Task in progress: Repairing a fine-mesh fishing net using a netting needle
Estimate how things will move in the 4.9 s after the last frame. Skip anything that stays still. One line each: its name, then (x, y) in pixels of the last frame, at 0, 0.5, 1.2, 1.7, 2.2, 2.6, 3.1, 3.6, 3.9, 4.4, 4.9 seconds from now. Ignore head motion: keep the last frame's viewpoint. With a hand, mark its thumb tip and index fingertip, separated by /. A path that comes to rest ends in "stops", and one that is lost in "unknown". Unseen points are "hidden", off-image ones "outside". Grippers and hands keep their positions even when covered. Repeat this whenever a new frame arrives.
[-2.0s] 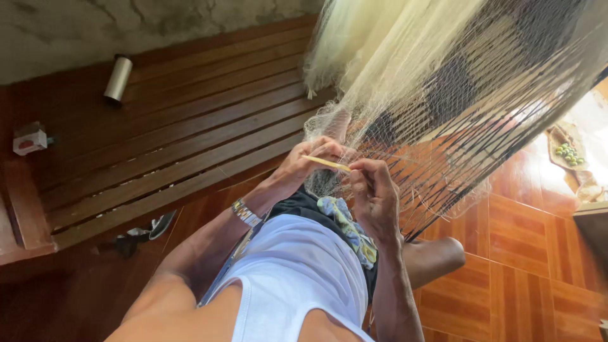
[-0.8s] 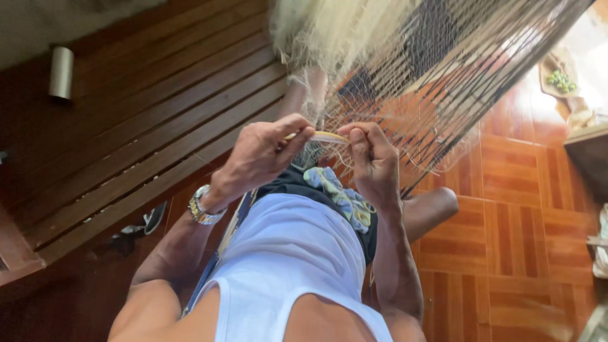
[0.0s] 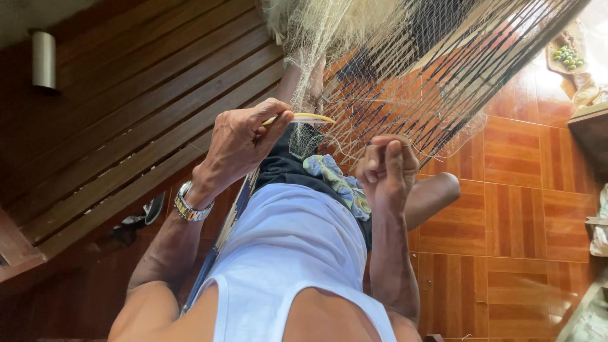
yellow netting needle: (300, 118) (291, 115) (297, 115) (295, 135) (297, 137) (296, 135) (274, 127) (265, 121) (267, 126) (265, 135) (297, 167)
left hand: (286, 116)/(291, 118) (280, 115)/(282, 112) (281, 117)/(289, 114) (281, 142)/(292, 141) (306, 149)/(315, 144) (323, 132)/(330, 136) (300, 121)/(305, 127) (289, 115)/(296, 119) (290, 118)/(295, 119) (287, 127)/(308, 122) (323, 157)/(345, 151)
right hand: (398, 147)/(377, 140) (438, 154)/(430, 145) (355, 175)/(350, 173) (351, 166)/(342, 166) (347, 161)/(340, 159) (331, 169)/(327, 166) (363, 161)/(352, 161) (368, 161)/(358, 158) (368, 168)/(365, 161) (355, 174)/(354, 172) (334, 166)/(332, 166)

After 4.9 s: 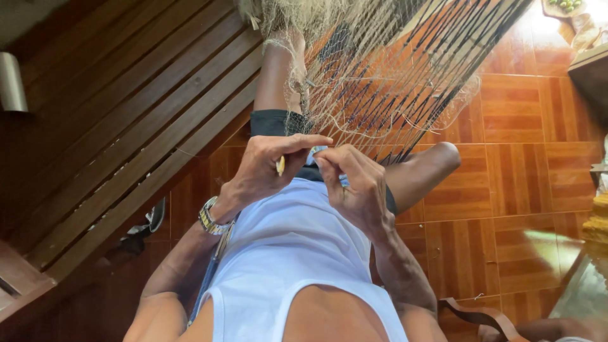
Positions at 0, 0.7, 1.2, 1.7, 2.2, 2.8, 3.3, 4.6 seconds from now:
yellow netting needle: (281, 164) (253, 168) (224, 156) (251, 129) (251, 127) (236, 129) (241, 133) (269, 168)
left hand: (307, 150)/(329, 141) (294, 145)/(302, 142) (242, 127)/(263, 141) (295, 125)/(287, 114) (306, 135)/(306, 138) (293, 128)/(295, 131) (298, 132)/(298, 135) (312, 149)/(318, 147)
right hand: (319, 158)/(317, 158) (317, 132)/(314, 135) (333, 145)/(331, 145) (319, 149)/(317, 150) (314, 152)/(314, 152) (311, 161)/(322, 139) (310, 151)/(310, 147) (320, 154)/(322, 153)

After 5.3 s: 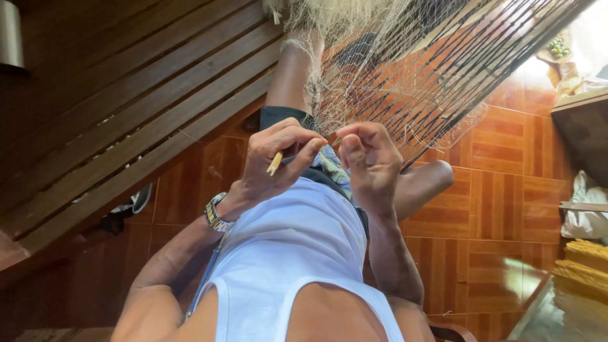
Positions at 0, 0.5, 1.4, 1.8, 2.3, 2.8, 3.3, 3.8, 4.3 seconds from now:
yellow netting needle: (275, 162) (280, 163) (280, 143) (293, 161) (303, 184) (279, 165) (270, 133) (286, 139) (287, 154)
left hand: (319, 141)/(323, 145) (321, 142)/(325, 147) (331, 142)/(333, 146) (333, 152)/(332, 157) (327, 147)/(333, 146) (321, 140)/(324, 141) (323, 143)/(322, 153) (337, 157)/(332, 166) (330, 154)/(333, 160)
right hand: (350, 141)/(339, 138) (336, 135)/(328, 134) (340, 149)/(327, 135) (336, 146)/(337, 143) (339, 145)/(338, 145) (341, 132)/(333, 131) (333, 147)/(320, 135) (342, 151)/(336, 152) (334, 156)/(334, 155)

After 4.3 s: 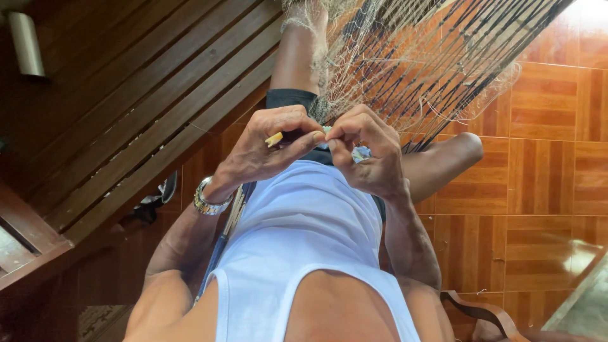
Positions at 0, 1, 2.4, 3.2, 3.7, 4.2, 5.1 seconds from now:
yellow netting needle: (275, 139) (269, 154) (279, 150) (274, 152) (281, 162) (295, 148) (384, 151)
left hand: (322, 136)/(326, 142) (311, 134)/(315, 140) (317, 138)/(314, 144) (310, 134)/(316, 108) (311, 147)/(329, 144) (316, 141)/(328, 113) (278, 86)/(282, 79)
right hand: (328, 137)/(328, 136) (332, 125)/(317, 120) (325, 136)/(323, 134) (330, 117)/(329, 116) (356, 108)/(355, 106) (345, 160)/(345, 120) (398, 159)/(382, 156)

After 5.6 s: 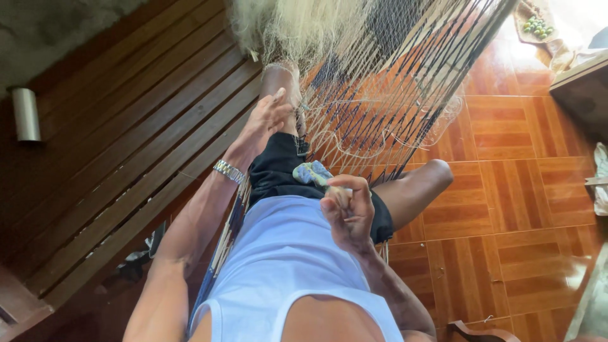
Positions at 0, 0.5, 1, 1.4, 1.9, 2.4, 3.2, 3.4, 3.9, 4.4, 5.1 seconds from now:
yellow netting needle: (340, 195) (336, 176) (333, 187) (333, 190) (323, 195) (326, 197) (319, 206) (321, 206) (307, 212) (306, 224) (303, 222)
pale fine-mesh fishing net: (304, 33) (302, 35) (298, 35) (297, 35) (289, 26) (297, 34) (272, 42) (263, 44) (267, 46) (264, 45) (263, 43)
left hand: (284, 89)/(274, 97) (265, 123)/(272, 122) (264, 134)/(273, 100) (267, 122)/(256, 140) (275, 122)/(273, 133) (281, 123)/(283, 115) (254, 125)/(261, 132) (251, 126)/(260, 134) (280, 129)/(281, 137) (274, 129)/(263, 160) (268, 127)/(255, 157)
right hand: (324, 199)/(330, 182) (318, 176)/(321, 156) (313, 183)/(308, 186) (320, 182)/(313, 188) (309, 189)/(303, 194) (311, 187)/(306, 194) (306, 195)/(308, 206) (308, 194)/(314, 208) (295, 201)/(306, 216) (295, 204)/(310, 224) (295, 204)/(311, 223)

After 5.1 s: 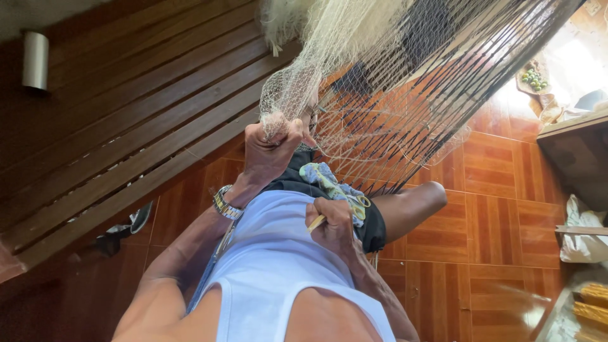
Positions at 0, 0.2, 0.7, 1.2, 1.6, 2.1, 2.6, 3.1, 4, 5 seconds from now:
yellow netting needle: (316, 222) (320, 220) (326, 214) (326, 216) (315, 219) (299, 206) (296, 181) stops
pale fine-mesh fishing net: (331, 43) (332, 43) (332, 43) (330, 47) (333, 47) (333, 50) (318, 75) (310, 96) (307, 102) (299, 77)
yellow-handled scissors: (358, 199) (358, 199) (358, 199) (358, 199) (358, 199) (358, 199) (358, 199) (357, 201) (354, 204) (374, 213)
left hand: (305, 124)/(287, 150) (306, 123)/(288, 152) (302, 124)/(302, 145) (295, 125)/(290, 138) (311, 134)/(301, 128) (308, 133)/(300, 129) (310, 137)/(307, 135) (313, 135)/(309, 133) (313, 135)/(307, 136) (304, 137)/(284, 132)
right hand: (311, 203)/(323, 224) (316, 200)/(327, 223) (322, 192)/(330, 215) (318, 195)/(321, 212) (302, 204)/(300, 201) (284, 205)/(289, 181) (315, 204)/(315, 184) (350, 204)/(348, 194) (360, 203)/(355, 195) (373, 227)/(380, 215)

